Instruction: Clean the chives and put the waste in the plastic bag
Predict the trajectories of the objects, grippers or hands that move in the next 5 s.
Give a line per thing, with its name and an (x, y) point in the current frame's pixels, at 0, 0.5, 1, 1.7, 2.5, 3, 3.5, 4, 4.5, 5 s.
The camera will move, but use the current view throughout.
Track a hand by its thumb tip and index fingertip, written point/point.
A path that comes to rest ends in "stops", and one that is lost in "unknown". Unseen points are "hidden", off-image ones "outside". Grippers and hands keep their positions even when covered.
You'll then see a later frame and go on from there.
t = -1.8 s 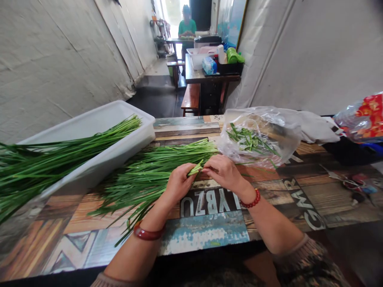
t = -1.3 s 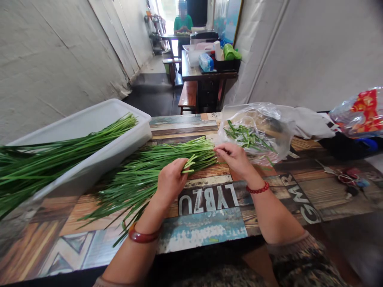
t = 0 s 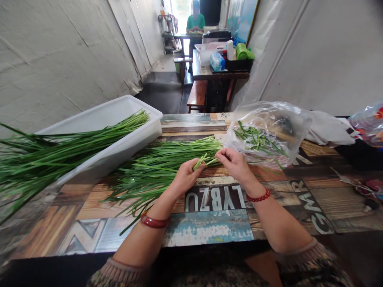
left hand: (206, 165)/(203, 173) (206, 164)/(201, 172) (207, 166)/(202, 173) (206, 165)/(208, 166) (199, 161)/(200, 165) (198, 159)/(200, 162) (206, 166)/(208, 167) (206, 166)/(203, 171) (203, 163)/(203, 168) (206, 165)/(204, 169)
right hand: (218, 155)/(217, 158) (214, 163)/(213, 163) (213, 161)/(214, 152) (244, 140)/(241, 142) (220, 165)/(219, 163) (218, 161)/(218, 162) (215, 160)/(213, 158) (224, 150)/(219, 150) (210, 169)/(209, 171) (211, 161)/(212, 163)

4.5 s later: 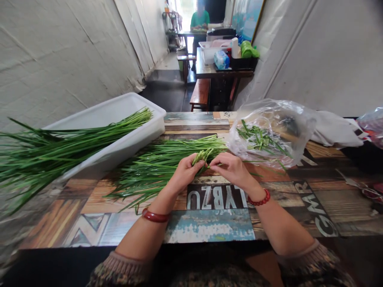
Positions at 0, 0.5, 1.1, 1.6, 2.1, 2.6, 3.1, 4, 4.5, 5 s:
bunch of green chives: (168, 181) (167, 182) (167, 182) (168, 182) (169, 183) (169, 183) (171, 184) (175, 188) (173, 185) (184, 179)
left hand: (205, 161)/(205, 167) (208, 163)/(206, 167) (206, 161)/(204, 165) (208, 163)/(205, 170) (208, 163)/(204, 173) (210, 168)/(210, 170) (209, 173)/(210, 171) (212, 173)/(213, 173) (210, 170)/(206, 147) (202, 174)/(201, 146)
right hand: (212, 167)/(211, 169) (214, 160)/(214, 162) (213, 161)/(211, 160) (221, 158)/(219, 160) (253, 140)/(251, 139) (229, 154)/(214, 140) (226, 157)/(206, 144) (217, 169)/(208, 144) (203, 170)/(198, 154) (227, 153)/(216, 160)

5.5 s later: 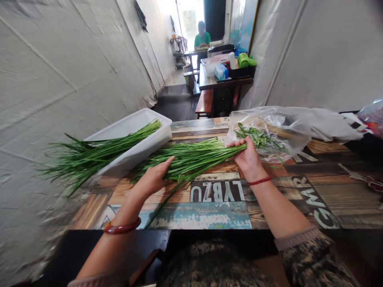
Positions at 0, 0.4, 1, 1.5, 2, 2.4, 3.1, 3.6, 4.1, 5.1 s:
bunch of green chives: (193, 165) (200, 187) (190, 183) (108, 146) (116, 147) hidden hidden hidden hidden hidden
bunch of green chives: hidden hidden hidden hidden hidden hidden hidden (178, 167) (179, 175) (178, 178)
left hand: (166, 178)/(174, 157) (165, 152)/(168, 146) (210, 174)/(216, 172) (136, 134)/(136, 131) (157, 134)/(154, 128) (208, 156)/(210, 156) (195, 167)/(197, 167) (210, 156)/(213, 154) (209, 162)/(211, 162) (208, 161)/(208, 163)
right hand: (247, 135)/(244, 144) (238, 136)/(238, 148) (229, 145)/(224, 154) (211, 157)/(205, 154) (226, 144)/(219, 149) (232, 140)/(229, 141) (221, 150)/(218, 150) (220, 151)/(216, 150) (213, 159)/(212, 146) (214, 159)/(214, 159)

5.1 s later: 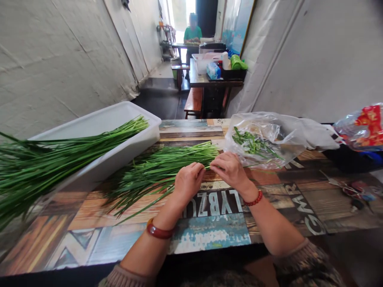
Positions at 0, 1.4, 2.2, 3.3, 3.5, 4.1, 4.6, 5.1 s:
left hand: (204, 169)/(204, 171) (191, 159)/(192, 163) (205, 172)/(204, 172) (208, 170)/(204, 175) (204, 168)/(199, 174) (204, 170)/(202, 174) stops
right hand: (211, 168)/(211, 167) (221, 161)/(218, 162) (214, 164)/(214, 166) (209, 169)/(209, 170) (222, 155)/(222, 157) (211, 168)/(210, 169) (223, 153)/(223, 159) (217, 157)/(218, 161)

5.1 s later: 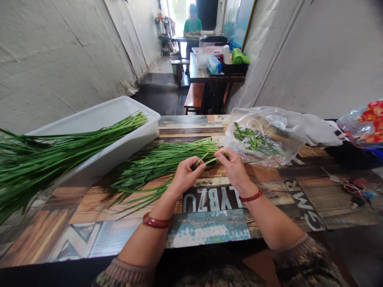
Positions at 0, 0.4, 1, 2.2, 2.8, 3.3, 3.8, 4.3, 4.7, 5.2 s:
bunch of green chives: (166, 187) (166, 185) (167, 186) (163, 186) (159, 190) (165, 190) (156, 193) (157, 186) (158, 189) (162, 190)
wilted chive leaf scrap: hidden (213, 165) (239, 147) hidden hidden hidden hidden hidden hidden hidden
left hand: (206, 165)/(203, 170) (198, 157)/(199, 162) (200, 157)/(198, 163) (192, 160)/(194, 159) (186, 154)/(191, 155) (207, 169)/(203, 178) (190, 157)/(188, 164) (190, 157)/(188, 161) (190, 155)/(193, 158) (203, 164)/(206, 163)
right hand: (217, 153)/(218, 158) (222, 149)/(222, 154) (276, 134)/(272, 131) (219, 156)/(216, 150) (227, 154)/(227, 152) (214, 160)/(214, 160) (228, 148)/(223, 156) (215, 143)/(212, 144) (219, 151)/(215, 150) (214, 161)/(209, 160)

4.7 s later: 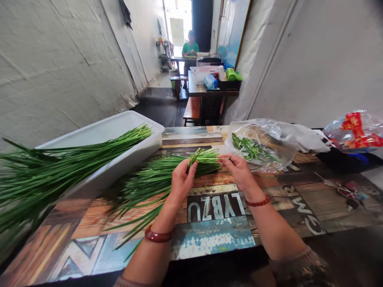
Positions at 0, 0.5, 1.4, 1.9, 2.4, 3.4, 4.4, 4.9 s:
bunch of green chives: (166, 198) (170, 198) (170, 188) (166, 185) (176, 186) (180, 185) (173, 189) (166, 190)
left hand: (195, 164)/(198, 166) (207, 172)/(209, 172) (206, 185)/(210, 177) (193, 164)/(194, 165) (210, 172)/(207, 178) (214, 173)/(207, 180) (207, 171)/(204, 177) (198, 167)/(197, 171)
right hand: (222, 160)/(217, 159) (217, 169)/(213, 168) (216, 170)/(216, 168) (217, 166)/(213, 165) (215, 165)/(214, 162) (226, 159)/(210, 150) (230, 154)/(216, 152) (221, 165)/(219, 166)

